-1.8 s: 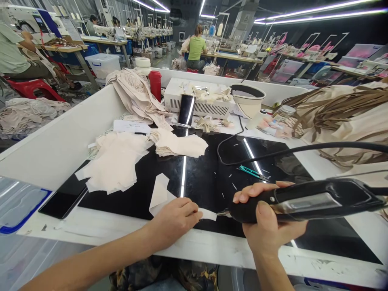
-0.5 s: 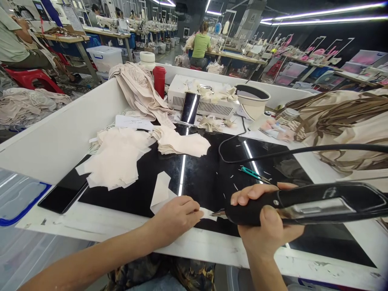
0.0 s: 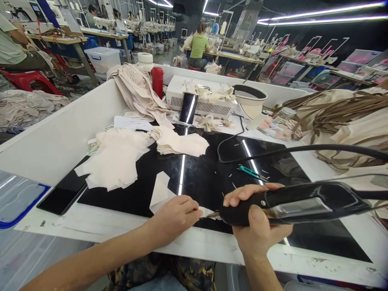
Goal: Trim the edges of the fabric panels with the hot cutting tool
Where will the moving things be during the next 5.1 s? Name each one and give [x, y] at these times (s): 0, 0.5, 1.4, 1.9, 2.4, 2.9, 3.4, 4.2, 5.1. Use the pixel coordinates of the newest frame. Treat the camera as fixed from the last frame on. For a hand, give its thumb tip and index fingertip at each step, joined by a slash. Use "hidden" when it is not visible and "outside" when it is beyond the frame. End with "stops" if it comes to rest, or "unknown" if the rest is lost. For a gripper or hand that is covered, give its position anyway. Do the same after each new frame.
black hot cutting tool: [295, 204] [300, 208] [308, 235] [297, 210] [280, 197] [263, 189] [289, 199] [289, 213] [289, 213]
cream fabric panel: [169, 200] [169, 199] [177, 202] [176, 202] [176, 201] [176, 202] [183, 202] [178, 200] [177, 198]
left hand: [195, 210]/[198, 216] [192, 210]/[200, 211] [200, 236]/[200, 215] [200, 245]/[203, 219] [197, 248]/[201, 218] [197, 249]/[201, 218] [179, 208]/[186, 209] [180, 205]/[182, 199] [189, 222]/[196, 219]
right hand: [248, 200]/[266, 188] [251, 201]/[273, 192] [250, 221]/[276, 208] [247, 201]/[270, 191] [233, 193]/[254, 182] [224, 187]/[243, 176] [243, 196]/[261, 181] [242, 211]/[260, 193] [242, 212]/[260, 192]

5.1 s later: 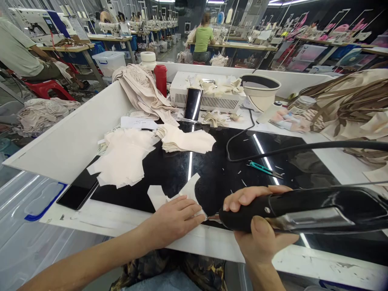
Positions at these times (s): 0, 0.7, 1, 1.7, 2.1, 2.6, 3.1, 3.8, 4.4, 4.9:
black hot cutting tool: [305, 212] [301, 215] [301, 208] [289, 193] [284, 194] [287, 199] [286, 196] [271, 182] [276, 187] [268, 190]
cream fabric panel: [184, 196] [184, 197] [183, 196] [184, 197] [184, 202] [185, 204] [185, 204] [185, 204] [188, 214] [185, 216]
left hand: [196, 219]/[204, 216] [192, 218]/[204, 217] [192, 217]/[204, 218] [193, 218]/[205, 217] [198, 231]/[207, 218] [193, 220]/[197, 210] [192, 222]/[199, 212] [194, 223]/[200, 211] [182, 199]/[196, 200] [179, 201]/[190, 203]
right hand: [250, 210]/[271, 189] [250, 212]/[269, 191] [255, 205]/[274, 187] [243, 190]/[263, 176] [236, 190]/[255, 177] [236, 196]/[256, 179] [236, 193]/[258, 178] [225, 179]/[245, 169] [224, 186]/[245, 172] [221, 185]/[245, 173]

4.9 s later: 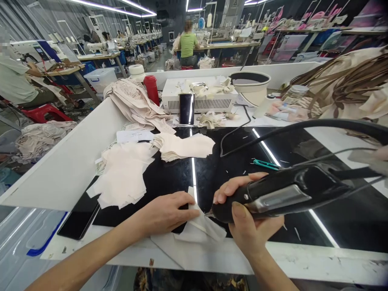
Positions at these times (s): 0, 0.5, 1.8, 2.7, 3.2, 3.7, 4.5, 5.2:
cream fabric panel: [195, 229] [195, 230] [196, 229] [225, 229] [195, 219] [182, 229] [188, 152] [182, 148]
left hand: [187, 212]/[198, 213] [186, 213]/[197, 213] [192, 209]/[198, 208] [213, 190]/[202, 179] [187, 184]/[178, 186] [183, 184]/[179, 190] unknown
right hand: [227, 197]/[251, 179] [224, 188]/[245, 174] [230, 174]/[252, 165] [210, 204]/[204, 211] [189, 211]/[187, 205] [184, 223]/[182, 216] [202, 148]/[203, 151] [211, 156]/[197, 148]

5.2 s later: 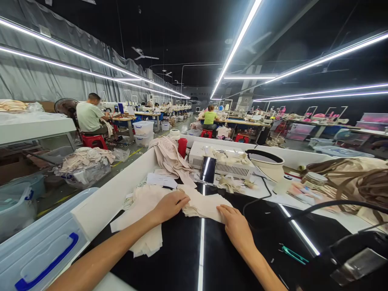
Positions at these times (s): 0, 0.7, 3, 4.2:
cream fabric panel: [144, 214] [146, 222] [206, 270] [202, 290]
left hand: [189, 198]/[191, 203] [173, 196]/[171, 193] [199, 259]/[202, 247] outside
right hand: [231, 222]/[215, 207] [229, 234]/[213, 223] [227, 249]/[223, 251] outside/[337, 267]

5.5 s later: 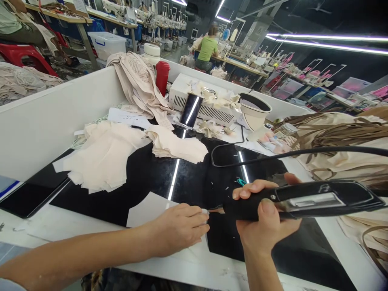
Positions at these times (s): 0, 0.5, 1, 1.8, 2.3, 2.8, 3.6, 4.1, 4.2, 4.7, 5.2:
black hot cutting tool: [300, 201] [294, 199] [292, 199] [293, 200] [290, 199] [284, 200] [339, 246] [326, 240] [327, 241] [333, 239] [324, 236]
cream fabric panel: [162, 214] [160, 214] [158, 213] [156, 212] [157, 211] [157, 212] [160, 203] [158, 203] [158, 202] stops
left hand: [202, 235]/[206, 228] [201, 235]/[204, 227] [198, 237]/[202, 226] [198, 234]/[202, 226] [197, 233]/[202, 226] [197, 233]/[202, 225] [200, 234]/[202, 235] [198, 241]/[201, 227] stops
right hand: [258, 192]/[287, 176] [252, 191]/[277, 176] [251, 190]/[275, 176] [252, 190]/[274, 178] [248, 190]/[273, 176] [244, 191]/[267, 177] [282, 231]/[307, 209] [270, 225]/[295, 207] [268, 225]/[293, 206] [268, 220]/[297, 204] [260, 216]/[290, 202]

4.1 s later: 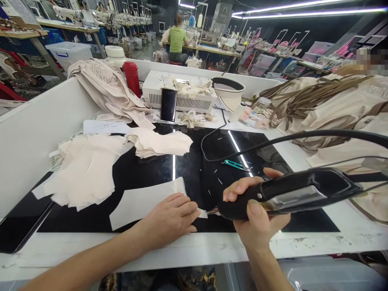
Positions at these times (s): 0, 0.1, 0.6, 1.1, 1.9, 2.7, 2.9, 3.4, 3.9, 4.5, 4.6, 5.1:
black hot cutting tool: [287, 195] [287, 195] [289, 191] [283, 191] [282, 197] [290, 202] [291, 200] [290, 200] [292, 198] [269, 187] [268, 187] [282, 192]
left hand: [198, 228]/[199, 214] [197, 228]/[199, 214] [196, 225]/[198, 212] [196, 226]/[198, 212] [195, 220]/[198, 210] [189, 209]/[193, 211] [188, 208]/[193, 210] [187, 210]/[192, 212] stops
right hand: [245, 195]/[265, 173] [244, 195]/[263, 173] [244, 191]/[265, 170] [238, 189]/[260, 170] [239, 192]/[261, 175] [244, 200]/[266, 177] [244, 200]/[265, 178] [243, 200]/[263, 180] [244, 195]/[266, 177] [227, 185]/[247, 167] [226, 185]/[247, 168] [240, 188]/[260, 172]

